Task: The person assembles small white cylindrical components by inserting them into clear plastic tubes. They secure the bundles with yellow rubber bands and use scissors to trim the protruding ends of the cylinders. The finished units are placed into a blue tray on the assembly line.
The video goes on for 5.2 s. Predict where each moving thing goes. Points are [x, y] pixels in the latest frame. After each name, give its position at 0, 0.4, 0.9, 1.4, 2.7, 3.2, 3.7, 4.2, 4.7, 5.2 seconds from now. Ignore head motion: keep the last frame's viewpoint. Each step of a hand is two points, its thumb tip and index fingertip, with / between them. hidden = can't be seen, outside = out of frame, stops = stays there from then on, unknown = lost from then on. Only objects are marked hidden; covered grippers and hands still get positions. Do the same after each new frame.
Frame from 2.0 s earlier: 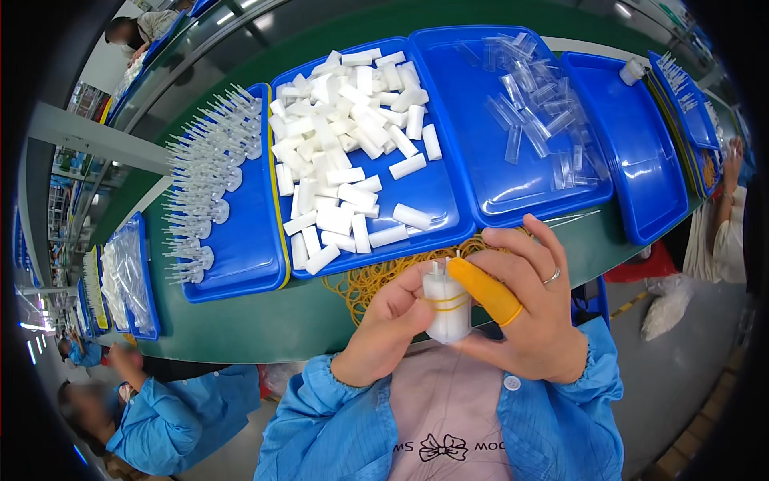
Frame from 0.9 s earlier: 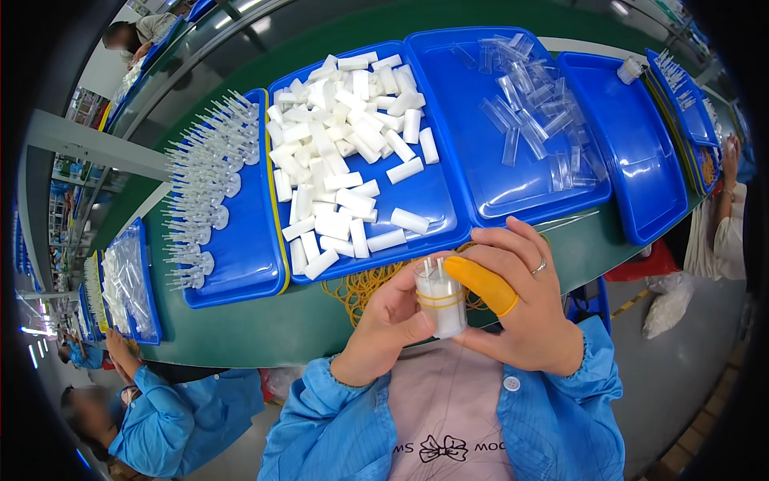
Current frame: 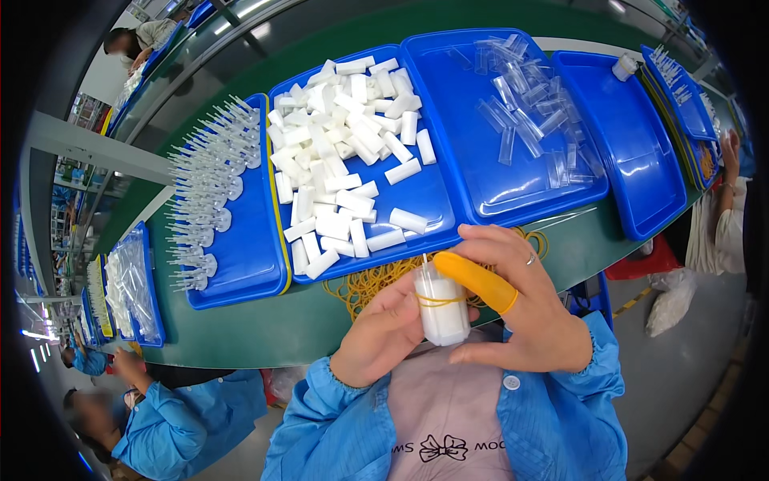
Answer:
rubber-banded white bundle: [442, 305] [445, 307] [438, 307] [489, 313] [617, 66] stops
pronged plastic base: hidden hidden hidden hidden hidden hidden [241, 271] [400, 319] [401, 314] [396, 312]
white cylindrical piece: [402, 171] [402, 171] [402, 171] [402, 171] [402, 171] [433, 201] [483, 255] [458, 227] [458, 242] [445, 274]
left hand: [417, 299]/[452, 263] [416, 302]/[451, 265] [418, 307]/[436, 254] [458, 341]/[450, 253] [243, 250]/[223, 233] [231, 222]/[222, 210] [216, 285]/[220, 269] [380, 336]/[376, 315] [387, 324]/[380, 310] [393, 328]/[379, 307]
right hand: [463, 349]/[448, 264] [452, 339]/[447, 275] [455, 334]/[450, 269] [490, 352]/[472, 289] [461, 101]/[453, 96] [416, 182]/[413, 172] [496, 247]/[483, 226] [474, 203]/[458, 193] [473, 217]/[459, 208] [460, 259]/[456, 243]

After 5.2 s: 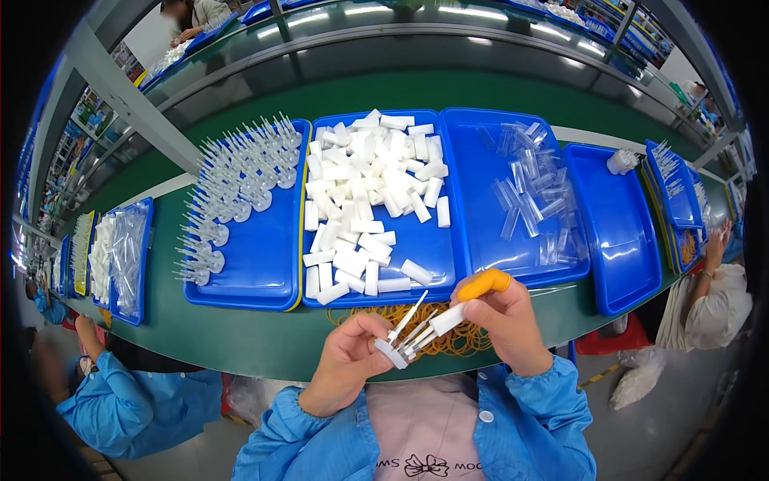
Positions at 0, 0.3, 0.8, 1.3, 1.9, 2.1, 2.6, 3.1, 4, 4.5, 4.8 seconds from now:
pronged plastic base: [399, 345] [398, 344] [364, 327] [382, 337] [385, 335] [382, 330] [348, 314] [376, 324] [364, 309] [366, 319] [368, 326]
white cylindrical piece: [448, 320] [417, 346] [380, 314] [402, 331] [410, 336] [401, 321] hidden hidden hidden hidden hidden
white cylindrical piece: [417, 272] [417, 272] [413, 267] [428, 279] [399, 329] [391, 312] hidden hidden hidden hidden hidden
white cylindrical piece: hidden hidden hidden [381, 238] [381, 238] [381, 238] [386, 237] [405, 257] [369, 287] hidden hidden
left hand: [395, 358]/[385, 339] [393, 355]/[384, 335] [363, 339]/[349, 325] [375, 347]/[372, 332] [377, 344]/[373, 321] [374, 341]/[373, 321] [335, 321]/[338, 307] [364, 333]/[370, 322] [356, 321]/[352, 302] [361, 335]/[356, 316] [357, 341]/[359, 321]
right hand: [461, 310]/[460, 297] [434, 339]/[433, 324] [428, 267]/[422, 260] [438, 261]/[427, 261] [409, 318]/[406, 314] [405, 285]/[399, 265] [402, 240]/[398, 224] [411, 235]/[397, 233] [402, 262]/[400, 243] [407, 262]/[402, 243] [413, 262]/[407, 246]

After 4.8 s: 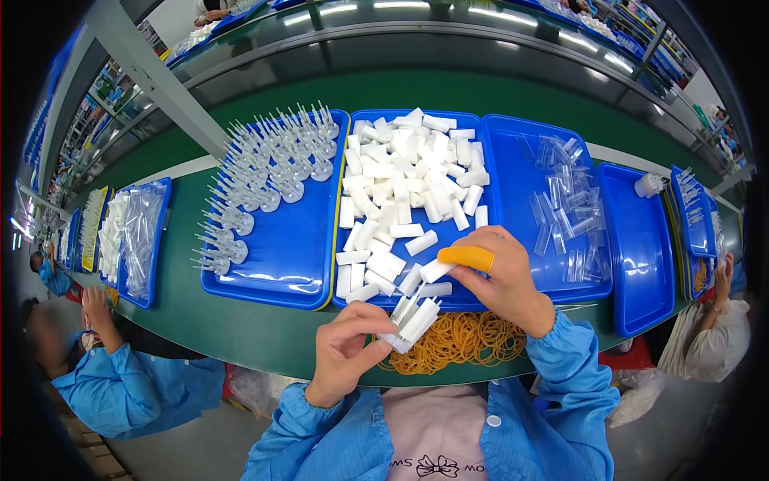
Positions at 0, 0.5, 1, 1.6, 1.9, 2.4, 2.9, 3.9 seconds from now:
pronged plastic base: [401, 333] [408, 341] [414, 343] [424, 359] [426, 355] [427, 359] [423, 341] [426, 339]
white cylindrical piece: [436, 269] [446, 280] [441, 296] [452, 308] [435, 333] [444, 334] [432, 320] hidden
white cylindrical piece: [437, 290] [437, 290] [437, 290] [437, 290] [437, 290] [437, 290] [437, 290] [459, 273]
left hand: [389, 347]/[394, 327] [395, 352]/[401, 335] [400, 350]/[410, 335] [414, 370]/[421, 357] [416, 367]/[421, 343] [420, 371]/[413, 336] [411, 353]/[406, 325] [408, 355]/[430, 342]
right hand: [452, 271]/[448, 254] [461, 280]/[459, 266] [461, 290]/[455, 279] [457, 285]/[441, 262] [442, 311]/[427, 297] [459, 332]/[437, 286] [445, 331]/[441, 283] [470, 258]/[458, 241]

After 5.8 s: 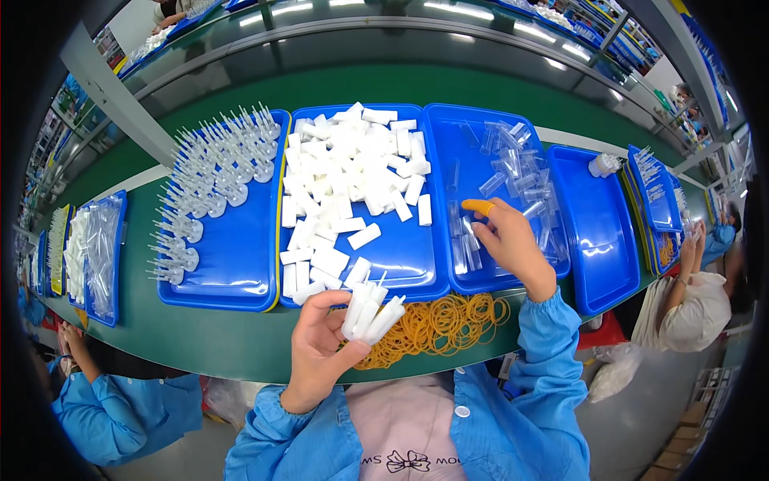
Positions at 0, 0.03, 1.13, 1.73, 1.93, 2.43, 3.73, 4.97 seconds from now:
pronged plastic base: [363, 326] [363, 326] [382, 333] [392, 335] [393, 335] [399, 335] [407, 340] [356, 310]
clear plastic sleeve: hidden hidden [482, 291] [450, 304] [450, 303] [445, 312] [430, 327] hidden
left hand: [370, 345]/[348, 293] [370, 345]/[348, 293] [379, 351]/[367, 298] [393, 360]/[390, 317] [395, 358]/[392, 314] [404, 362]/[405, 323] [404, 362]/[401, 321] [356, 332]/[339, 295]
right hand: [478, 226]/[475, 210] [479, 225]/[475, 210] [487, 288]/[481, 252] [457, 299]/[468, 272] [456, 301]/[469, 275] [446, 314]/[461, 284] [459, 336]/[461, 322] [480, 257]/[485, 235]

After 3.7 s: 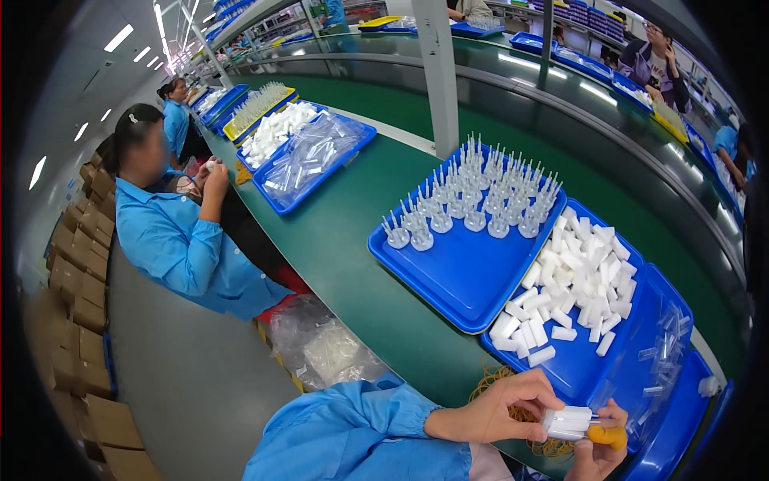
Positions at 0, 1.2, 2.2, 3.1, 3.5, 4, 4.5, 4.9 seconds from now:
pronged plastic base: [556, 422] [540, 381] [559, 427] [555, 408] [554, 419] [555, 399] [559, 404] [559, 411]
clear plastic sleeve: hidden hidden [607, 432] [577, 426] [564, 433] [564, 413] hidden hidden
left hand: [543, 435]/[560, 407] [528, 395]/[539, 363] [539, 447]/[569, 423] [541, 420]/[557, 385] [537, 433]/[558, 400] [538, 411]/[555, 381] [541, 422]/[557, 390] [540, 429]/[559, 399]
right hand: [583, 440]/[590, 432] [610, 400]/[623, 386] [603, 432]/[633, 421] [586, 431]/[599, 423] [577, 434]/[589, 425] [610, 369]/[620, 361] [619, 406]/[646, 374] [615, 421]/[645, 392]

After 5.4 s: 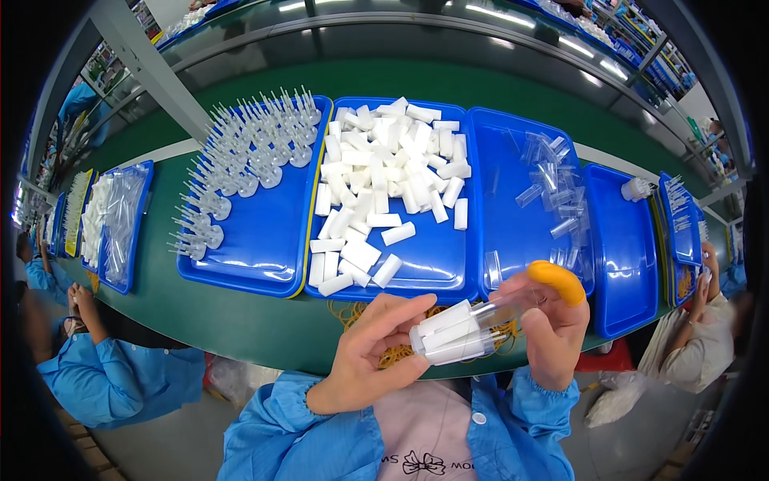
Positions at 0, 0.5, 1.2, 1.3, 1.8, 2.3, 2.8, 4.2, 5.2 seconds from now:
pronged plastic base: [434, 338] [440, 349] [432, 336] [433, 345] [418, 309] [426, 320] [436, 333] [430, 318] [432, 320]
clear plastic sleeve: [507, 307] [501, 328] [470, 344] [458, 352] [442, 315] hidden hidden hidden hidden
clear plastic sleeve: [493, 268] [493, 268] [493, 268] [493, 268] [493, 268] [522, 261] [508, 306] [494, 296] [448, 318]
left hand: [425, 363]/[430, 298] [431, 376]/[444, 327] [425, 361]/[419, 316] [427, 373]/[421, 327] [415, 337]/[402, 296] [419, 345]/[408, 322] [431, 353]/[428, 318] [424, 344]/[419, 298] [420, 344]/[419, 310]
right hand: [524, 318]/[532, 265] [516, 336]/[517, 303] [486, 344]/[495, 326] [483, 350]/[491, 336] [510, 259]/[520, 229] [529, 258]/[547, 218] [506, 313]/[528, 273] [514, 291]/[517, 266] [428, 347]/[444, 281]

